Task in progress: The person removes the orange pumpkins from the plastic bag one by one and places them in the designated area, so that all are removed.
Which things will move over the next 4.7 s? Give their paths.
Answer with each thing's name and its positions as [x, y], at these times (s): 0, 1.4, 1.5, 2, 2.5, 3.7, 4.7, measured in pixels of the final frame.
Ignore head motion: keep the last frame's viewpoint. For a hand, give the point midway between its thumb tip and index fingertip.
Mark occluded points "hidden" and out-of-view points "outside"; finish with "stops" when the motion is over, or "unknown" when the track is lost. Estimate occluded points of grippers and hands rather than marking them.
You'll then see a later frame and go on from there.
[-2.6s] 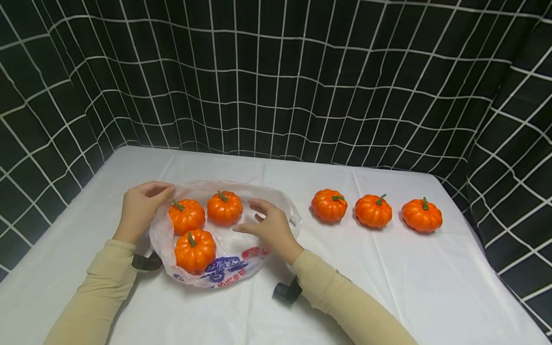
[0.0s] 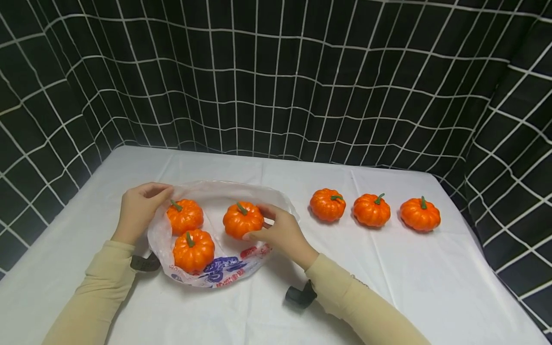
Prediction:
small orange pumpkin: [243, 220] [298, 237] [301, 238] [314, 244] [324, 246] [333, 246] [334, 247]
right hand: [264, 215] [315, 230] [318, 231] [329, 236] [339, 238] [347, 240] [348, 241]

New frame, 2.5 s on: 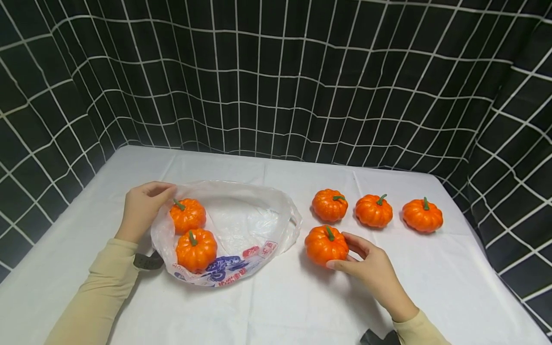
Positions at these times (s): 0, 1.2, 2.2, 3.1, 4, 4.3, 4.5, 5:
right hand: [341, 238] [349, 241] [350, 241] [350, 241] [333, 231] [307, 229] [292, 227] [261, 229]

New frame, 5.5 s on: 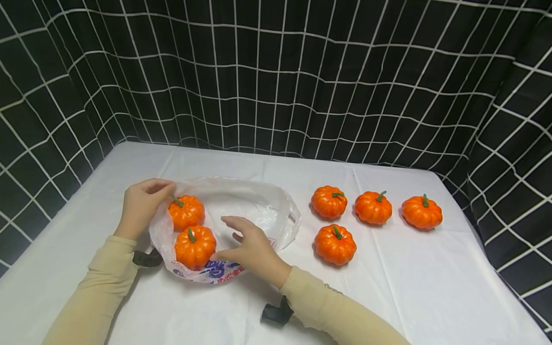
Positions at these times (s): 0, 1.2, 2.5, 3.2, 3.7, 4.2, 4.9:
small orange pumpkin: [195, 246] [195, 247] [245, 235] [277, 240] [308, 241] [348, 244] [375, 245]
right hand: [233, 231] [217, 236] [265, 227] [294, 232] [325, 234] [361, 236] [386, 237]

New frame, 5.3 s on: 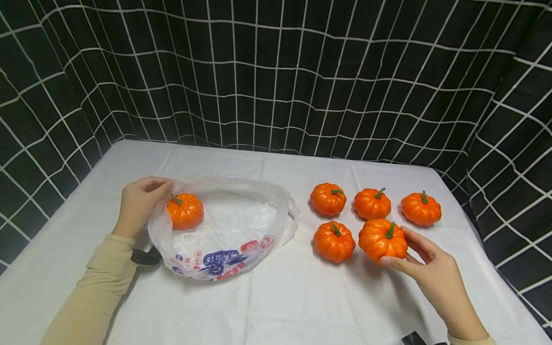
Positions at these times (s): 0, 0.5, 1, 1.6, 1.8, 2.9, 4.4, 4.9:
right hand: [393, 234] [397, 234] [398, 236] [397, 238] [397, 238] [336, 223] [223, 210] [212, 207]

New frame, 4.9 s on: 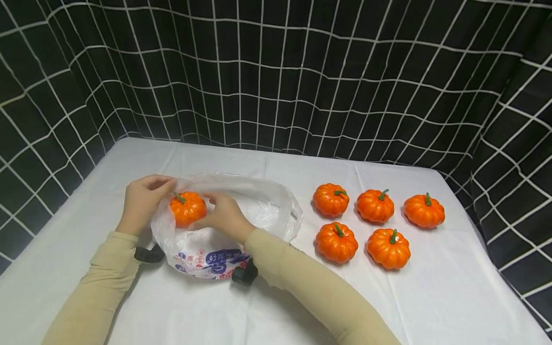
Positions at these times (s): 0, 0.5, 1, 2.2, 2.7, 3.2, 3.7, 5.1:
small orange pumpkin: [187, 210] [188, 209] [188, 209] [211, 211] [254, 213] [294, 212] [342, 215] [438, 234]
right hand: [215, 206] [210, 203] [210, 202] [233, 204] [274, 207] [311, 207] [355, 209] [447, 227]

